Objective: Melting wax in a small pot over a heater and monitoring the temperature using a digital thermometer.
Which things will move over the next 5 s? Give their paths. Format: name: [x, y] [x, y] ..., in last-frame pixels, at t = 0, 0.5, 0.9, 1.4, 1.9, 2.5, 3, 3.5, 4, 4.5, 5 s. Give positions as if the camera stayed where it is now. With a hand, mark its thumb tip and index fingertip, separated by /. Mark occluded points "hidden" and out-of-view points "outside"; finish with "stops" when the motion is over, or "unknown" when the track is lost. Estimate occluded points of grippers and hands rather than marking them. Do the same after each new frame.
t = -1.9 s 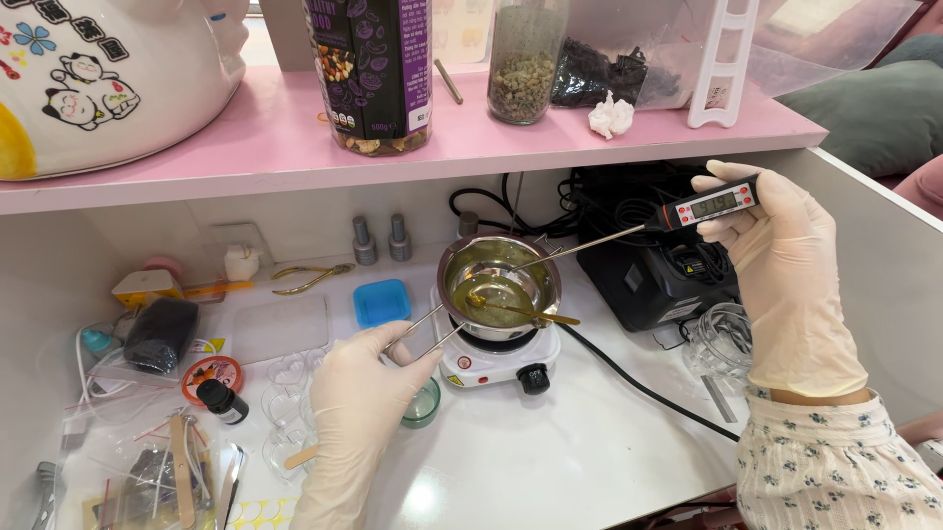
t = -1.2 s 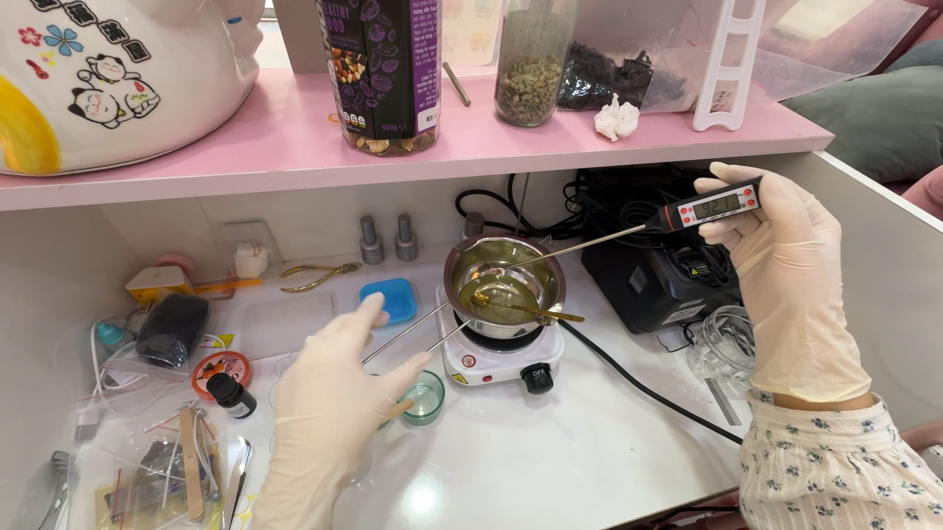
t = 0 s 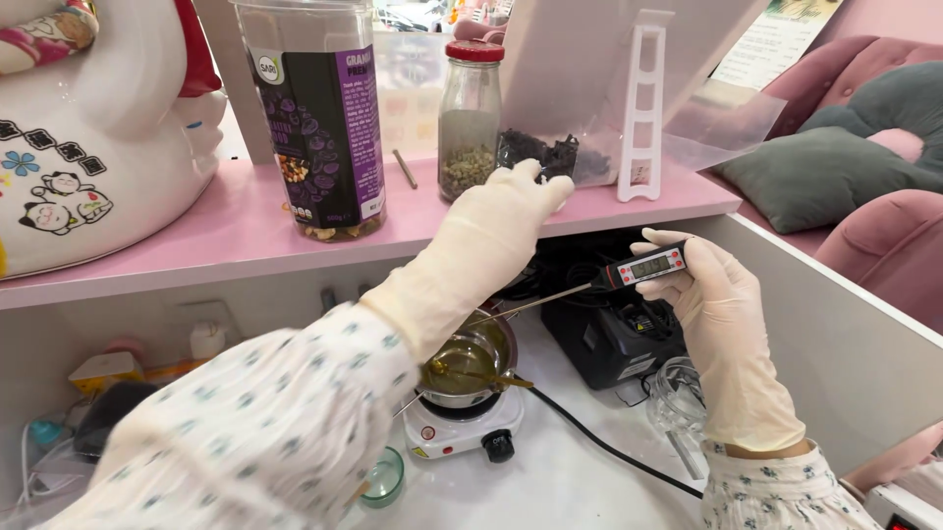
digital probe thermometer: [637, 269] [629, 275] [626, 277] [631, 294] [632, 333] [638, 359] [633, 362] [641, 354] [637, 446] [630, 469] [621, 484]
crumpled white tissue: hidden hidden hidden [262, 427] [251, 424] [429, 513] outside outside [498, 462] [497, 460] [467, 450]
left hand: [533, 219]/[555, 193] [550, 199]/[552, 206] [459, 313]/[459, 295] [263, 456]/[263, 433] [257, 457]/[262, 397] outside outside outside [490, 484]/[499, 457] [495, 493]/[498, 455] [484, 468]/[475, 435]
right hand: [694, 246]/[659, 232] [682, 245]/[650, 237] [676, 254]/[646, 236] [688, 280]/[657, 256] [678, 331]/[665, 299] [670, 361]/[679, 336] [672, 368]/[676, 339] [689, 344]/[672, 327] [686, 437]/[657, 425] [669, 465]/[647, 467] [670, 481]/[652, 482]

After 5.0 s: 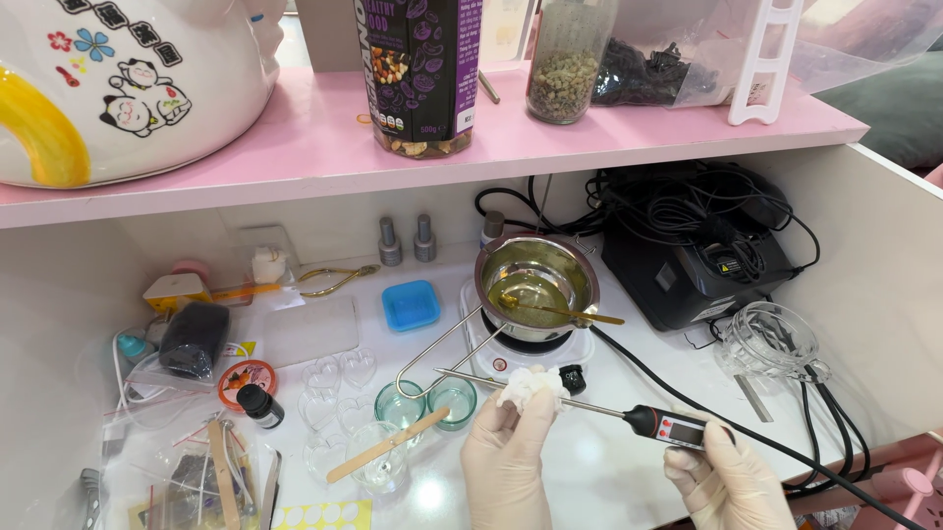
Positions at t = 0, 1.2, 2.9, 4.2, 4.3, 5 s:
digital probe thermometer: [666, 427] [725, 401] [892, 370] [637, 363] stops
crumpled white tissue: [532, 387] [443, 370] [508, 421] hidden hidden [644, 408]
gold stirring spoon: [561, 312] [561, 312] [561, 312] [561, 312] [561, 312] [565, 286]
left hand: [549, 406]/[534, 374] [439, 386]/[442, 349] [520, 450]/[488, 394] [627, 442]/[635, 429] [633, 440]/[643, 423] [471, 422]/[445, 323]
right hand: [721, 426]/[699, 426] [769, 439]/[786, 403] [876, 320]/[891, 281] [644, 353]/[629, 321] [653, 340]/[650, 325] [597, 306]/[577, 290]

